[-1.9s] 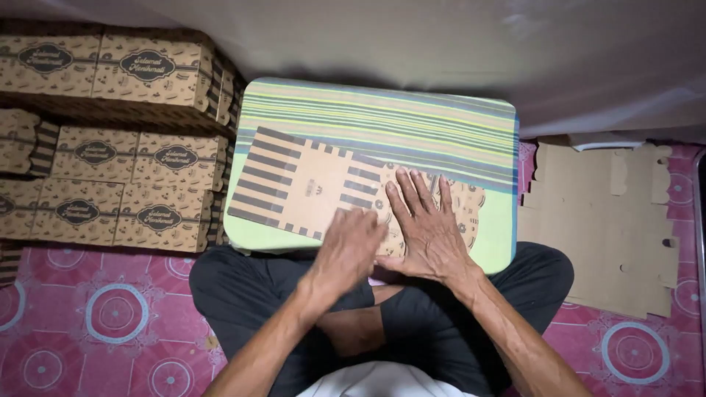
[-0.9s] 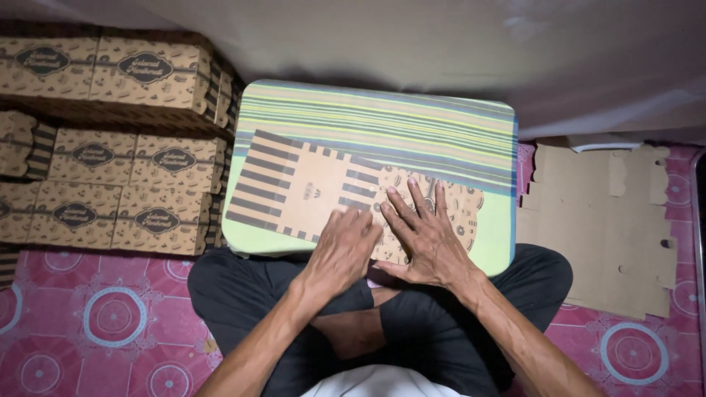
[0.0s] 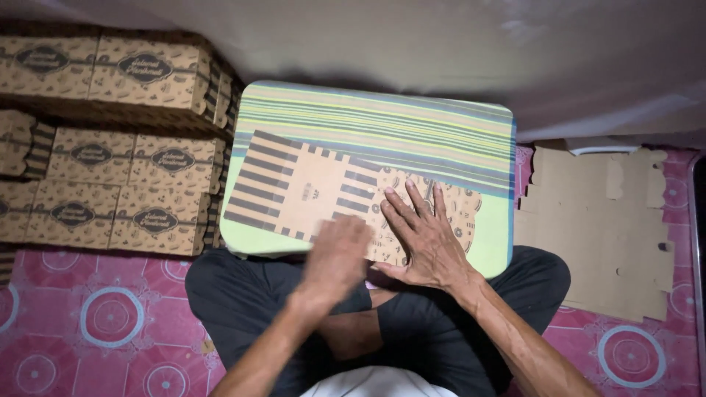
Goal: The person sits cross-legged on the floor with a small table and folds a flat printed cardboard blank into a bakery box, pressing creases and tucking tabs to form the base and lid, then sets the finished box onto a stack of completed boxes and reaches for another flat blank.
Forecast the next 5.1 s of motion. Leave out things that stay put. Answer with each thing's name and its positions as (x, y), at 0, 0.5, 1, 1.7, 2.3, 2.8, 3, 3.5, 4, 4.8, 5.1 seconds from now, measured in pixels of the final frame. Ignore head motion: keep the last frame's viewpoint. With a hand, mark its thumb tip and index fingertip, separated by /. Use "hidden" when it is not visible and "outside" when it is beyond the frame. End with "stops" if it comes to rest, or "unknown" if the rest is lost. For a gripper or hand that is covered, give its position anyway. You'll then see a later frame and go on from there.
left hand: (358, 252)/(364, 238) (345, 205)/(349, 199) (393, 207)/(396, 196) (363, 181)/(371, 167) (378, 191)/(387, 182) (306, 171)/(315, 162) (278, 174)/(275, 154) (262, 186)/(257, 190) (242, 210)/(238, 215) (378, 230)/(385, 221) (250, 132)/(247, 133)
right hand: (374, 265)/(381, 204) (402, 244)/(404, 187) (408, 233)/(419, 180) (409, 235)/(422, 183) (412, 234)/(420, 185) (378, 245)/(392, 190) (377, 243)/(390, 189) (382, 237)/(386, 191) (380, 235)/(386, 190) (394, 222)/(394, 188) (393, 223)/(396, 187)

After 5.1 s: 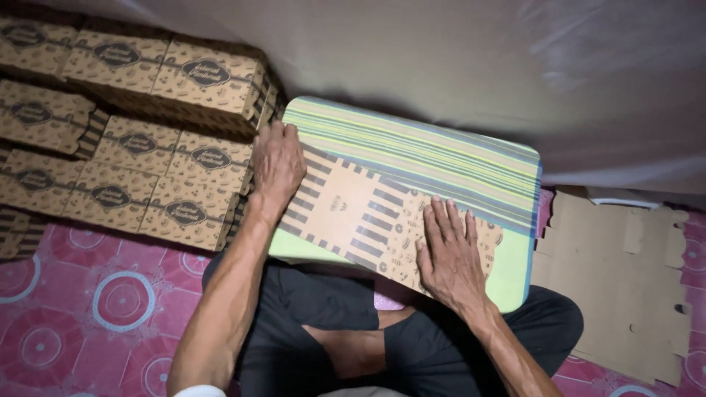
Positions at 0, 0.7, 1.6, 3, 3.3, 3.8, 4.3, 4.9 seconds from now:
printed cardboard bakery box blank: (377, 219) (377, 220) (383, 225) (411, 177) (408, 179) (412, 180) (394, 197) (395, 207)
left hand: (296, 140)/(292, 140) (293, 147)/(291, 144) (299, 173)/(280, 142) (238, 194)/(243, 190) (278, 174)/(276, 169) (322, 127)/(318, 128) (311, 270)/(311, 241) (323, 271)/(312, 235)
right hand: (418, 242)/(425, 209) (415, 245)/(424, 209) (460, 224)/(464, 221) (469, 260)/(470, 241) (462, 253)/(469, 233) (475, 253)/(477, 252) (465, 185)/(477, 174) (390, 276)/(380, 257)

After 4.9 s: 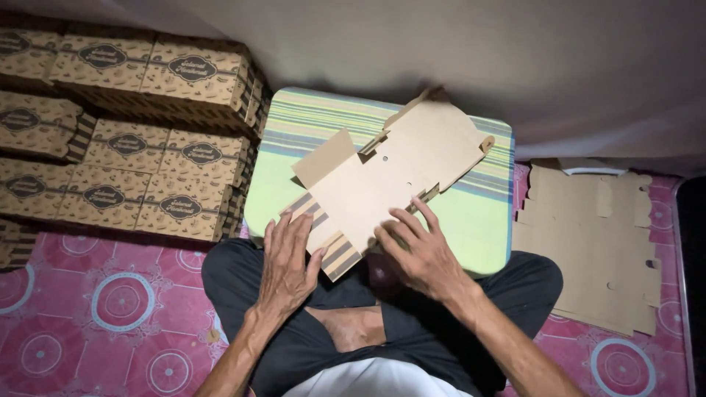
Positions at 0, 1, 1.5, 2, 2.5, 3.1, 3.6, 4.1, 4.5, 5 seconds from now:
printed cardboard bakery box blank: (386, 182) (390, 178) (394, 181) (397, 178) (399, 177) (397, 182) (374, 170) stops
left hand: (322, 250)/(309, 215) (293, 228)/(284, 206) (302, 218)/(297, 216) (315, 171)/(299, 140) (317, 177)/(303, 144) (317, 188)/(315, 207) (329, 225)/(322, 241) (342, 220)/(336, 232) (337, 193)/(331, 207) (320, 227)/(313, 216)
right hand: (387, 248)/(376, 230) (393, 253)/(424, 230) (410, 247)/(415, 243) (408, 248)/(415, 240) (407, 247)/(429, 223) (413, 239)/(444, 213) (418, 201)/(427, 182) (340, 251)/(346, 225) (330, 245)/(342, 228) (345, 229)/(343, 220)

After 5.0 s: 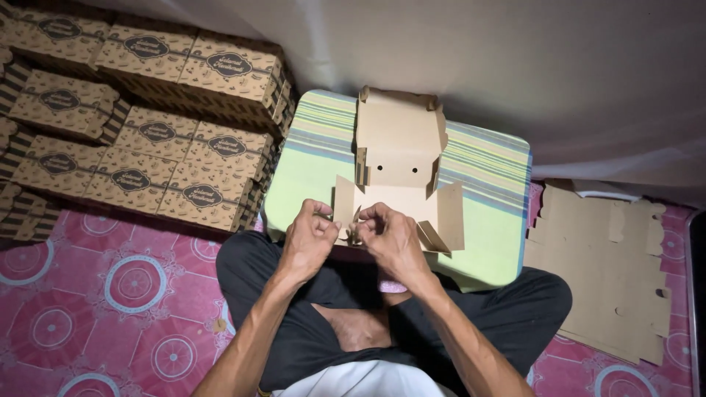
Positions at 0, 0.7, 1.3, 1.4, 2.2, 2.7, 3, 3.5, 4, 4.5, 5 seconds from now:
left hand: (336, 227)/(329, 215) (342, 229)/(332, 217) (343, 231)/(336, 220) (344, 230)/(337, 219) (347, 228)/(346, 232) (337, 233)/(335, 219) (344, 235)/(335, 219) (347, 232)/(338, 225) (345, 229)/(343, 231) (341, 214)/(344, 225) (355, 196)/(347, 198)
right hand: (361, 230)/(359, 222) (357, 229)/(358, 222) (354, 231)/(357, 224) (351, 232)/(355, 223) (362, 235)/(356, 228) (359, 232)/(353, 225) (359, 233)/(352, 226) (358, 238)/(354, 227) (359, 238)/(356, 228) (370, 221)/(360, 219) (364, 154)/(365, 152)

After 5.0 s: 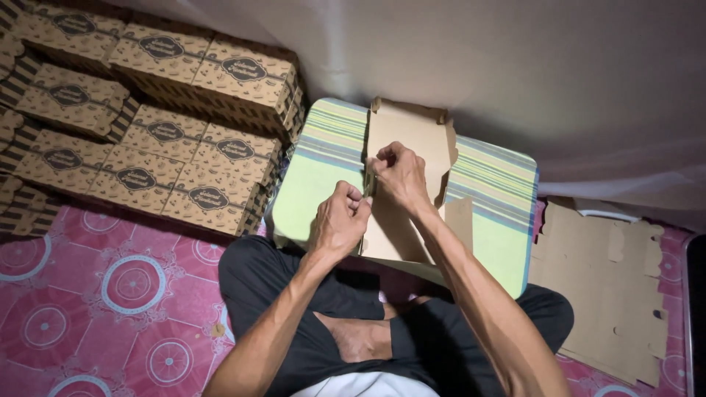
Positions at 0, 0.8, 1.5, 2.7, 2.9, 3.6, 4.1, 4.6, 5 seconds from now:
left hand: (368, 203)/(358, 204) (361, 202)/(354, 194) (355, 200)/(348, 187) (361, 198)/(347, 189) (363, 195)/(351, 188) (353, 191)/(358, 197) (368, 200)/(363, 207) (408, 222)/(397, 208) (431, 249)/(421, 251)
right hand: (377, 161)/(377, 159) (376, 200)/(375, 201) (372, 202)/(371, 200) (376, 200)/(375, 201) (373, 199)/(373, 201) (379, 198)/(375, 198) (397, 200)/(395, 194) (446, 246)/(450, 242) (444, 249)/(449, 240)

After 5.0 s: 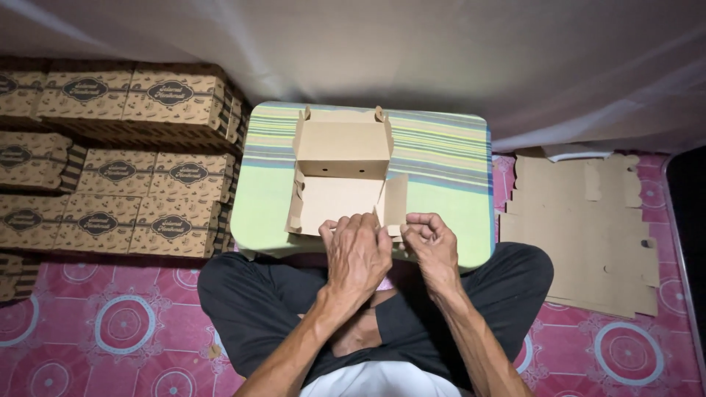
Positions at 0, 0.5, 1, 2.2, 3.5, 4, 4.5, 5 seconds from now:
left hand: (385, 233)/(377, 236) (378, 229)/(377, 235) (381, 226)/(376, 235) (380, 227)/(377, 237) (369, 205)/(364, 216) (376, 180)/(374, 190) stops
right hand: (403, 229)/(408, 219) (400, 232)/(403, 221) (399, 231)/(402, 222) (392, 235)/(398, 225) (396, 221)/(392, 222) (389, 195)/(398, 182) (393, 195)/(399, 185) (386, 189)/(395, 182)

